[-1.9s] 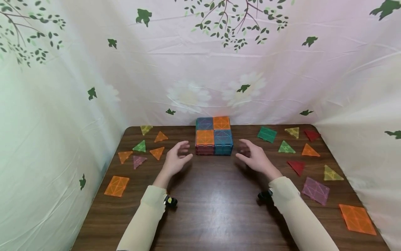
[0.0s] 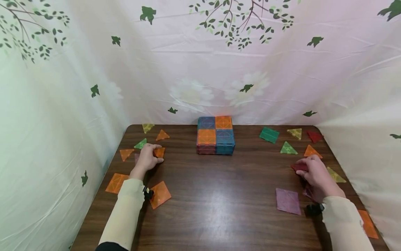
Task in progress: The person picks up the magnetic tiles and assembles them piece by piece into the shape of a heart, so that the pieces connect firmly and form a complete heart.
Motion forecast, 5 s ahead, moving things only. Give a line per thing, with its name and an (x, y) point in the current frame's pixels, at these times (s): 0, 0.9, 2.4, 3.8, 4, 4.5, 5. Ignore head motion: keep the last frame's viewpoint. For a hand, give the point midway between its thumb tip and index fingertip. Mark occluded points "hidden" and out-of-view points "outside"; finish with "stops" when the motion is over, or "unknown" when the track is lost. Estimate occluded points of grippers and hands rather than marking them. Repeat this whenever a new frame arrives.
orange triangle tile: (159, 152) (187, 163) (221, 171) (227, 171) (227, 171) (226, 170) (222, 170)
red triangle tile: (300, 167) (246, 169) (230, 172) (236, 173) (236, 173) (235, 173) (230, 173)
purple triangle tile: (137, 158) (137, 158) (137, 158) (147, 160) (155, 160) (191, 169) (211, 171)
left hand: (164, 154) (193, 165) (206, 163) (150, 159) (158, 156) (195, 169) (214, 173)
right hand: (301, 170) (252, 171) (231, 176) (237, 177) (237, 177) (237, 177) (233, 176)

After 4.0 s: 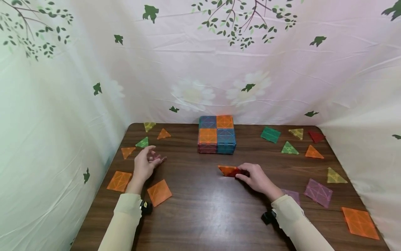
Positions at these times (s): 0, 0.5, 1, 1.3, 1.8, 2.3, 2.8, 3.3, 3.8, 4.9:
orange triangle tile: (228, 170) (227, 169) (223, 169) (222, 170) (224, 172) (250, 160) (246, 134) (243, 131) stops
red triangle tile: (237, 172) (236, 172) (231, 172) (230, 173) (232, 174) (255, 166) (247, 144) (244, 140) (244, 141) (242, 144)
purple triangle tile: (157, 158) (192, 167) (212, 170) (213, 173) (213, 171) (241, 156) (243, 136) (240, 132) (240, 132) hidden
left hand: (159, 155) (195, 168) (215, 172) (216, 173) (216, 172) (204, 172) (193, 174) (192, 174) (192, 174) (167, 161)
right hand: (238, 176) (238, 176) (234, 175) (233, 175) (234, 178) (259, 171) (250, 146) (245, 143) (245, 144) (290, 143)

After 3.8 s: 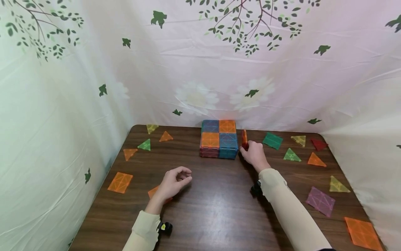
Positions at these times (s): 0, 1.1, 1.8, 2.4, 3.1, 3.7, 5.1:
light green triangle tile: (145, 146) (145, 146) (149, 143) (153, 148) (180, 159) (206, 171) (221, 175)
light green triangle tile: (291, 155) (291, 155) (290, 154) (289, 158) (269, 165) (243, 169) (230, 176)
left hand: (193, 177) (169, 164) (153, 142) (155, 149) (180, 165) (208, 177) (223, 177)
right hand: (247, 149) (292, 150) (291, 153) (288, 158) (273, 164) (247, 170) (234, 180)

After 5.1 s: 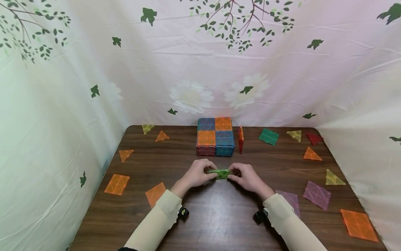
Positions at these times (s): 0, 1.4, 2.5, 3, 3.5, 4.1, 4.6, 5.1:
orange triangle tile: (125, 154) (128, 154) (147, 154) (183, 167) (199, 175) (205, 175) (210, 176) (212, 177)
left hand: (220, 175) (129, 155) (149, 153) (185, 169) (202, 177) (208, 178) (210, 178) (219, 179)

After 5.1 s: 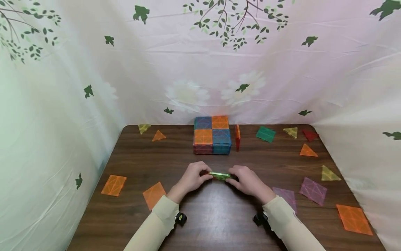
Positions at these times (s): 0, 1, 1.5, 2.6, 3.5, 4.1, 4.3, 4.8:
orange triangle tile: (238, 133) (238, 133) (238, 133) (242, 132) (242, 144) (240, 156) stops
red triangle tile: (238, 144) (238, 144) (238, 144) (241, 143) (240, 156) hidden hidden hidden
light green triangle tile: (219, 176) (253, 146) (247, 133) (245, 132) (245, 143) (242, 156) stops
light green triangle tile: (226, 178) (255, 155) (249, 140) (246, 139) (247, 152) (245, 166) (244, 165) (240, 172)
orange triangle tile: (209, 176) (249, 144) hidden hidden hidden hidden hidden hidden
left hand: (216, 177) (200, 180) (198, 180) (201, 179) (227, 180) (243, 163) (243, 164) (242, 161)
right hand: (231, 182) (260, 159) (252, 146) (250, 141) (249, 153) (245, 162) stops

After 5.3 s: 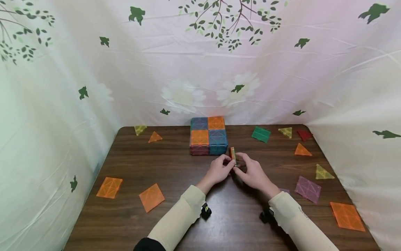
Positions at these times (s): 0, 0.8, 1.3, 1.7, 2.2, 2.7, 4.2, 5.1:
orange triangle tile: (232, 154) (232, 157) (230, 158) (229, 158) (228, 160) (227, 161) hidden hidden
red triangle tile: hidden (232, 177) (230, 177) (227, 180) (226, 184) (225, 184) hidden hidden
light green triangle tile: (234, 154) (234, 157) (232, 158) (230, 160) (229, 168) (228, 169) (226, 166) (227, 174)
light green triangle tile: (236, 167) (235, 176) (233, 177) (229, 180) (228, 184) (227, 184) (216, 202) (216, 202)
left hand: (237, 162) (237, 163) (235, 164) (232, 163) (232, 164) (232, 166) (230, 167) (228, 169)
right hand: (238, 162) (238, 160) (236, 160) (234, 161) (233, 163) (232, 164) (230, 170) (230, 174)

